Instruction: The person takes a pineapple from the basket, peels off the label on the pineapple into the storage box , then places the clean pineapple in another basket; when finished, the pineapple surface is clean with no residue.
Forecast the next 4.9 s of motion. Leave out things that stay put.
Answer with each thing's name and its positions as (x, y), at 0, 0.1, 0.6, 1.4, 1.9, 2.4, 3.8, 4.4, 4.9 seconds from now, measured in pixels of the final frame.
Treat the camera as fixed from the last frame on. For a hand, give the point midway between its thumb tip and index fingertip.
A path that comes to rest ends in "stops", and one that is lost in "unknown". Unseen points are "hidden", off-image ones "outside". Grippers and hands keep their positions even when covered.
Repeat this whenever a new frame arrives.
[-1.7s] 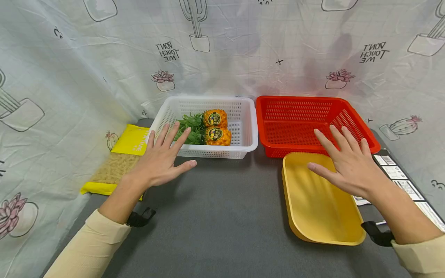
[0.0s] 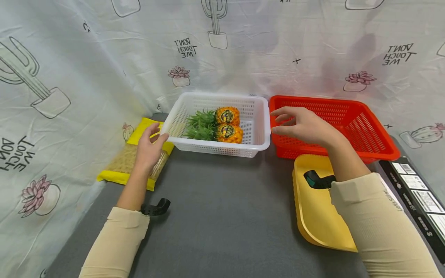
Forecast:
small pineapple with green crown: (220, 134) (220, 134) (220, 134) (220, 134) (220, 133) (219, 132) (228, 122) (235, 144) (239, 171)
round black and yellow label: (227, 131) (227, 131) (227, 131) (227, 131) (227, 131) (227, 127) (240, 112) (250, 135) (252, 164)
right hand: (271, 124) (265, 122) (246, 122) (228, 129) (228, 133) (229, 132) (241, 116) (251, 143) (253, 171)

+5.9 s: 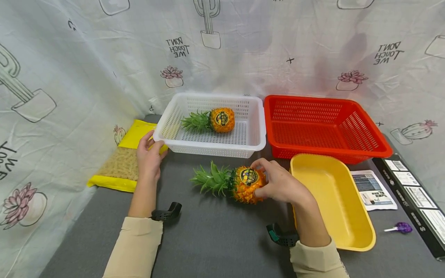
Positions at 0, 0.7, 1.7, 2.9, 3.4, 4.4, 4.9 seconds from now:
round black and yellow label: (249, 177) (248, 176) (248, 176) (248, 178) (248, 177) (287, 172) (304, 176)
left hand: (154, 134) (174, 127) (238, 179) stops
right hand: (251, 182) (250, 181) (250, 180) (248, 172) (248, 172) (288, 166) (303, 169)

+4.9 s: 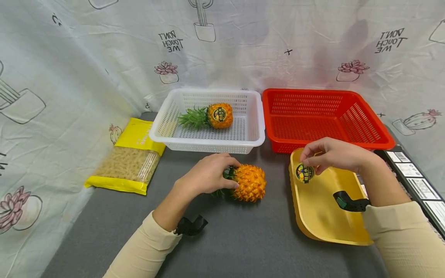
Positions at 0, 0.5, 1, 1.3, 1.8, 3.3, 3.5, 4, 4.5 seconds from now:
small pineapple with green crown: (238, 182) (237, 183) (238, 182) (238, 182) (238, 182) (242, 185) (249, 181) (278, 155) (308, 117)
left hand: (238, 177) (238, 178) (238, 178) (238, 177) (238, 177) (221, 143) stops
right hand: (304, 165) (304, 172) (300, 171) (297, 166) (265, 167) (252, 184) (260, 181) (291, 155) (322, 114)

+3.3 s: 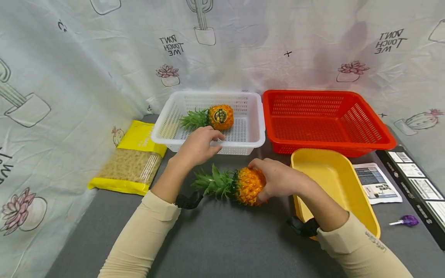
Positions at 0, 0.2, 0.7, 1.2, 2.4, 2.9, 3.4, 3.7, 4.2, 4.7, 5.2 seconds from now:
small pineapple with green crown: (241, 185) (248, 181) (275, 155) (305, 117) (309, 116) stops
right hand: (252, 185) (260, 182) (291, 156) (321, 115) (324, 115) (325, 113) unknown

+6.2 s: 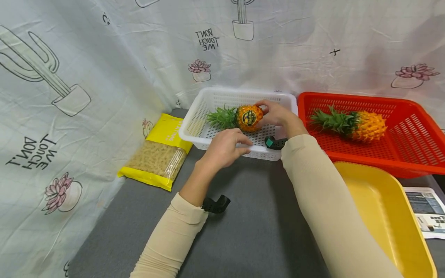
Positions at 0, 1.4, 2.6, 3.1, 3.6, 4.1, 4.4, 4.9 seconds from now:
small pineapple with green crown: (241, 118) (239, 107) (256, 98) (274, 130) (280, 167) (280, 184) (274, 189) (270, 189)
round black and yellow label: (250, 117) (250, 104) (276, 90) (298, 122) (304, 160) (301, 178) (294, 183) (285, 183)
left hand: (250, 148) (250, 149) (251, 149) (251, 148) (248, 153) (245, 145) (241, 146) (257, 171)
right hand: (254, 115) (254, 101) (280, 89) (301, 120) (305, 157) (303, 174) (296, 179) (290, 181)

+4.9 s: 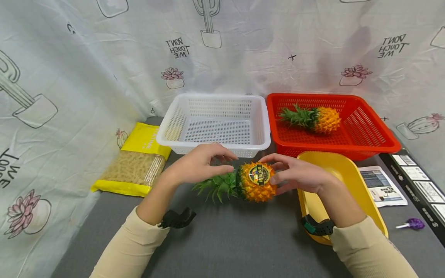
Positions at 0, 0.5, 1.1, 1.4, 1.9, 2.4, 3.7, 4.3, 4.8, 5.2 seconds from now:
round black and yellow label: (259, 175) (258, 174) (256, 179) (255, 178) (254, 177) (256, 176) (254, 174) (254, 172) (286, 167) (319, 171)
left hand: (233, 166) (244, 175) (244, 184) (243, 182) stops
right hand: (263, 173) (263, 173) (261, 177) (259, 176) (258, 176) (259, 175) (254, 169) (255, 166) (288, 160) (320, 165)

